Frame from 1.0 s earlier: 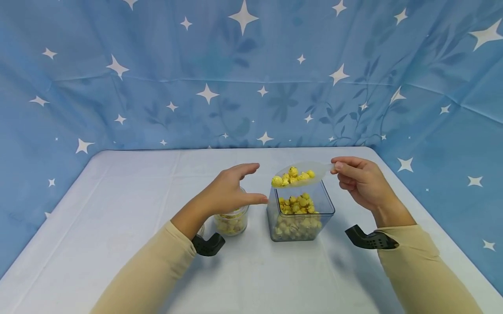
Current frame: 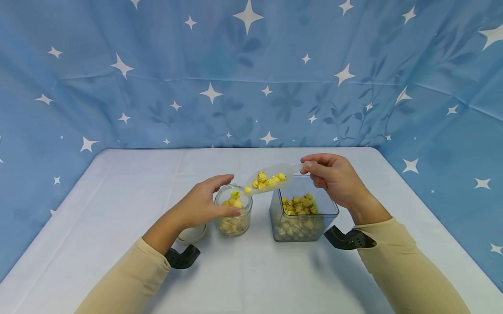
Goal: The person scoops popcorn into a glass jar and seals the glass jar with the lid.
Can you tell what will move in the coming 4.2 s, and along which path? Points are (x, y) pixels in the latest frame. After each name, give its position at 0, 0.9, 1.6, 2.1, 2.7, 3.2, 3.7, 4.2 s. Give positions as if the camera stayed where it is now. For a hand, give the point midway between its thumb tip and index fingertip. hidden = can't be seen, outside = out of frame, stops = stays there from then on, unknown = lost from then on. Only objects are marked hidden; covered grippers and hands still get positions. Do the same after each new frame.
translucent plastic scoop: (272, 178) (267, 181) (264, 182) (274, 182) (309, 182) (326, 193) (326, 194) (318, 198)
right hand: (307, 164) (296, 165) (294, 166) (312, 165) (347, 169) (358, 170) (346, 171) (331, 182)

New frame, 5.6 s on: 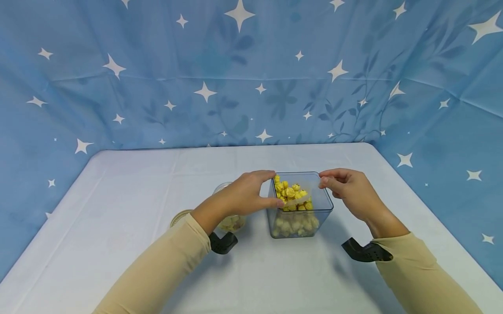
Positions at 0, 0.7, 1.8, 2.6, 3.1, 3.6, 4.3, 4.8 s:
translucent plastic scoop: (303, 194) (305, 190) (309, 185) (316, 178) (312, 172) (291, 171) (266, 178) (261, 180)
right hand: (325, 178) (335, 174) (340, 173) (348, 166) (344, 161) (326, 158) (300, 162) (292, 163)

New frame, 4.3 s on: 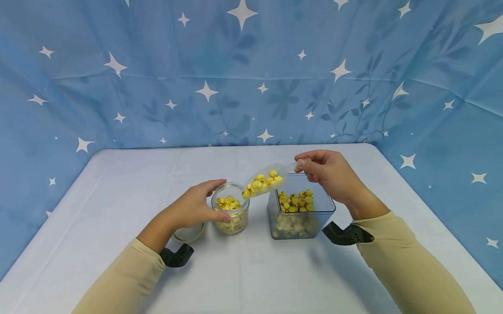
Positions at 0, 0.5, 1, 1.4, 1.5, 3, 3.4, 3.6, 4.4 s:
translucent plastic scoop: (267, 181) (262, 182) (262, 181) (282, 179) (293, 180) (301, 206) stops
left hand: (233, 199) (234, 201) (233, 201) (233, 201) (233, 201) (227, 200) (200, 207) (189, 213) (190, 225)
right hand: (302, 163) (294, 164) (296, 164) (322, 163) (333, 165) (343, 177) (327, 177) (289, 187) (238, 202)

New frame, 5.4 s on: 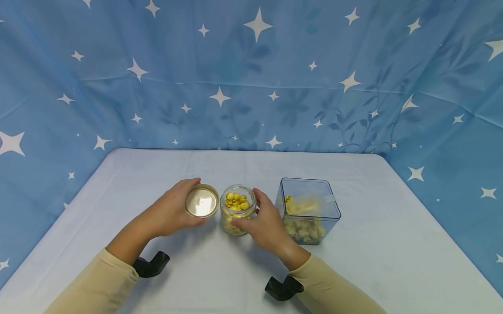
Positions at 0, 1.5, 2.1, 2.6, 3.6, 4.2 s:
round beige jar lid: (202, 201) (245, 196) (239, 199) (238, 198) (238, 199) (228, 196)
small glass jar: (237, 210) (238, 217) (238, 215) (237, 216) (238, 216) (227, 215)
left hand: (206, 201) (255, 196) (237, 198) (239, 203) (239, 204) (229, 201)
right hand: (246, 203) (244, 204) (245, 201) (243, 194) (240, 195) (233, 193)

